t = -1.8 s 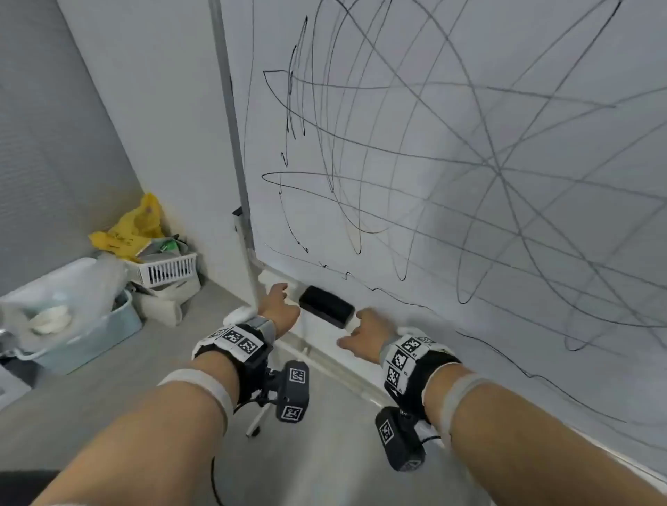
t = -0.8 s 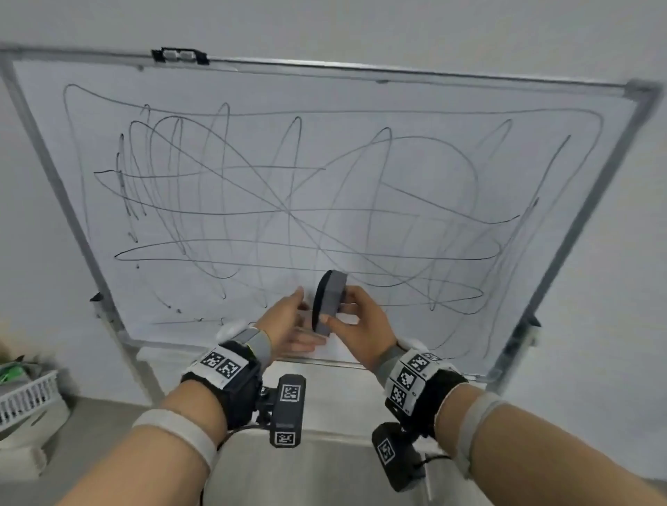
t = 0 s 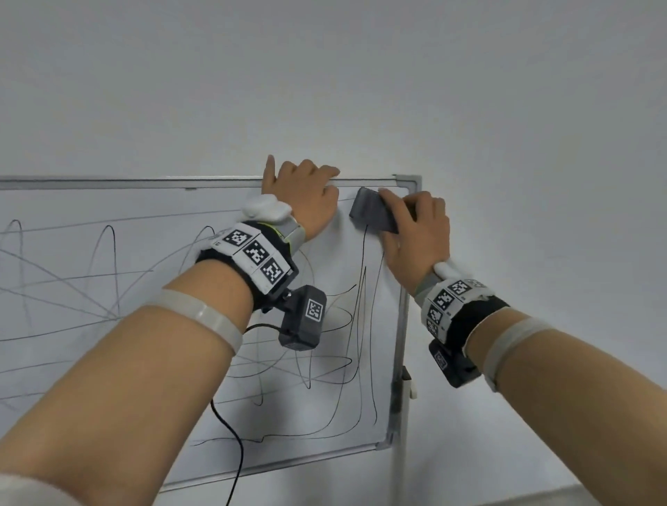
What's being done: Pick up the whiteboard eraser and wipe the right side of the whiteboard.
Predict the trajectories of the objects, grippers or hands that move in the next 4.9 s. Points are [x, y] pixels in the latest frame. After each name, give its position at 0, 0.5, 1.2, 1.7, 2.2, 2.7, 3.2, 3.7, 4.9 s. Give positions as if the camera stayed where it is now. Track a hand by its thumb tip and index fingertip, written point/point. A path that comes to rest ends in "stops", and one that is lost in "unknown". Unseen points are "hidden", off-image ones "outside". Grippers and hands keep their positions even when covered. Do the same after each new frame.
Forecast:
dark gray whiteboard eraser: [379, 212] [381, 194] [360, 219] [357, 372] [358, 374] [378, 310] [366, 405] [358, 409] [309, 388]
left hand: [325, 185]/[335, 172] [327, 177]/[336, 179] [328, 180]/[337, 175] [337, 193]/[333, 177] [359, 187]/[347, 178] [362, 201]/[354, 172] [354, 202]/[343, 170] [346, 199]/[334, 168] [341, 202]/[337, 168]
right hand: [387, 238]/[387, 195] [387, 212]/[387, 167] [368, 228]/[355, 201] [372, 363]/[348, 376] [377, 361]/[350, 367] [389, 311]/[373, 316] [403, 403]/[388, 412] [390, 420]/[374, 418] [363, 406]/[326, 399]

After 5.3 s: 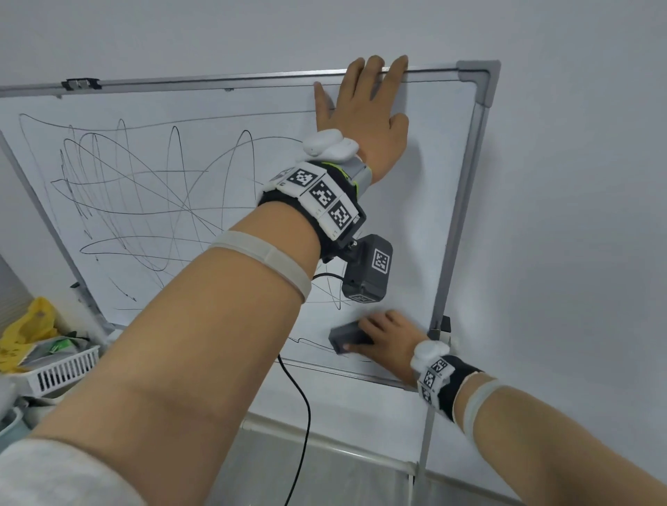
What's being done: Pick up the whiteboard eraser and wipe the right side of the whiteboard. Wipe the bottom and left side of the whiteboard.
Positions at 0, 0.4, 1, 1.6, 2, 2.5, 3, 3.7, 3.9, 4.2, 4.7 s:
dark gray whiteboard eraser: [352, 336] [390, 325] [366, 368] [306, 347] [304, 354] [313, 370] [268, 356] [206, 327] [187, 327] [155, 320] [99, 310]
left hand: [385, 118]/[397, 60] [398, 118]/[402, 60] [280, 362]/[273, 374] [285, 348]/[303, 372] [303, 343]/[316, 362] [274, 361]/[273, 361] [201, 358]/[243, 364] [147, 336]/[193, 334] [145, 328]/[191, 335] [114, 319]/[172, 334] [93, 335]/[146, 329]
right hand: [388, 357]/[359, 352] [428, 337]/[387, 330] [394, 366]/[369, 376] [334, 353]/[309, 352] [334, 369]/[316, 348] [337, 368]/[325, 376] [282, 345]/[279, 356] [221, 324]/[211, 332] [206, 324]/[188, 330] [173, 318]/[158, 323] [112, 311]/[106, 315]

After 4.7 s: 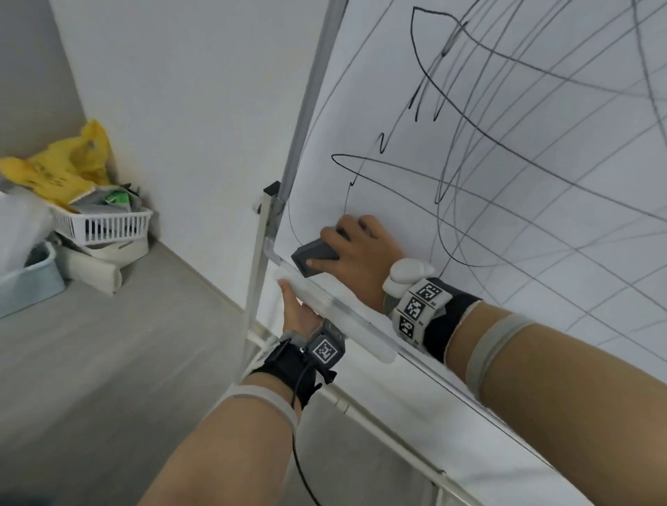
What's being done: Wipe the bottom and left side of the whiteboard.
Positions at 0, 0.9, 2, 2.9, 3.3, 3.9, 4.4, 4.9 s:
dark gray whiteboard eraser: [317, 256] [292, 203] [321, 148] [306, 188] [363, 61] outside [331, 174] outside
left hand: [279, 276]/[329, 287] [265, 266]/[310, 291] [249, 152]/[295, 185] [246, 159]/[291, 190] [276, 20]/[342, 84] outside/[336, 57] outside/[330, 58] outside
right hand: [340, 269]/[321, 265] [317, 232]/[289, 206] [350, 189]/[313, 144] [334, 221]/[298, 191] [390, 121]/[352, 60] [409, 63]/outside [359, 198]/[329, 187] [466, 2]/outside

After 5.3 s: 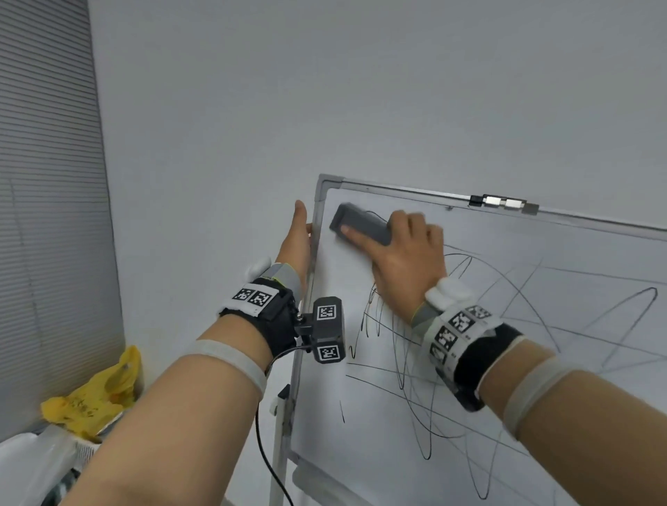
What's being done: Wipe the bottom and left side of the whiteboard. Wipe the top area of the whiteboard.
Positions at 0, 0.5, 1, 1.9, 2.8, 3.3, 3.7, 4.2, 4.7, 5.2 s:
dark gray whiteboard eraser: [363, 226] [375, 225] [460, 242] outside outside outside outside [659, 330] outside outside
left hand: [301, 203]/[333, 231] [322, 198]/[332, 214] [442, 185]/[449, 184] outside outside outside outside [643, 215]/[649, 215] [582, 205]/[597, 210] [503, 192]/[510, 199]
right hand: [385, 258]/[351, 223] [401, 257]/[366, 222] [481, 278]/[447, 237] outside outside outside outside [656, 369]/[659, 316] outside [624, 333]/outside

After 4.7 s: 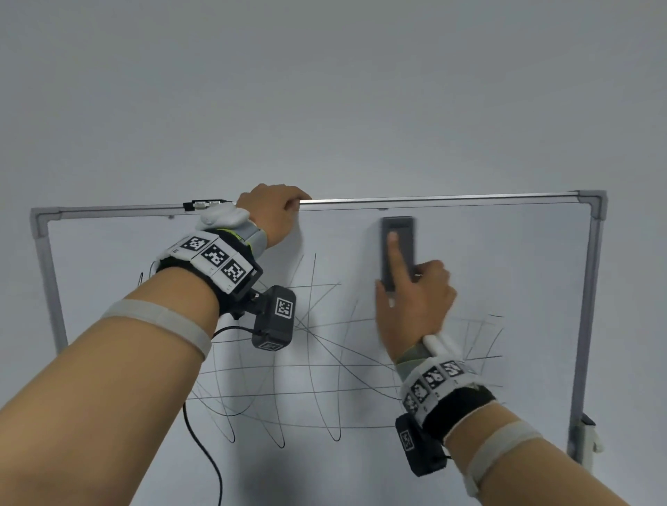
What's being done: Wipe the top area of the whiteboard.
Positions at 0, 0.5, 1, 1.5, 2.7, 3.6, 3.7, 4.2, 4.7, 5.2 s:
dark gray whiteboard eraser: [398, 252] [366, 262] [296, 263] [141, 274] [81, 339] [138, 487] [112, 432] [140, 349] [154, 356] [204, 443]
left hand: [287, 197]/[307, 198] [221, 196]/[241, 200] [129, 201]/[154, 211] [86, 215]/[134, 206] [60, 238]/[102, 207] [52, 421]/[96, 427] [49, 418]/[90, 425] [38, 372]/[88, 378] [46, 369]/[67, 373] [55, 370]/[75, 372]
right hand: [378, 283]/[393, 235] [342, 293]/[363, 247] [291, 295]/[288, 248] [183, 302]/[126, 268] [127, 367]/[86, 354] [163, 500]/[131, 505] [148, 446]/[105, 438] [183, 368]/[127, 350] [198, 371]/[139, 356] [244, 449]/[195, 452]

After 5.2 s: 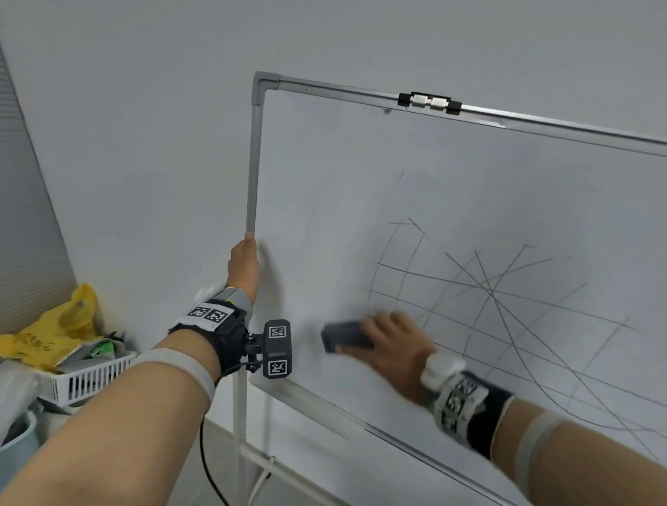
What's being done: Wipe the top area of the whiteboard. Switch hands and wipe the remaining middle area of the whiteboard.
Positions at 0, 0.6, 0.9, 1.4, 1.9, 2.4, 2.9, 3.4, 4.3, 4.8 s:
dark gray whiteboard eraser: [350, 336] [383, 346] [376, 313] [419, 281] [415, 183] [491, 182] [390, 322] [399, 339] [389, 397] [490, 280]
left hand: [247, 231]/[250, 239] [346, 294]/[330, 311] [384, 292]/[357, 313] [410, 267]/[383, 274] [425, 169]/[377, 169] [510, 181]/[474, 159] [393, 309]/[365, 321] [402, 328]/[374, 340] [389, 382]/[372, 389] [501, 272]/[457, 270]
right hand: [382, 355]/[343, 340] [413, 370]/[376, 352] [419, 344]/[392, 317] [480, 299]/[461, 275] [595, 137]/[590, 140] [607, 138]/[597, 138] [601, 154]/[604, 133] [596, 178]/[601, 134] [602, 191]/[608, 124] [663, 166]/[630, 134]

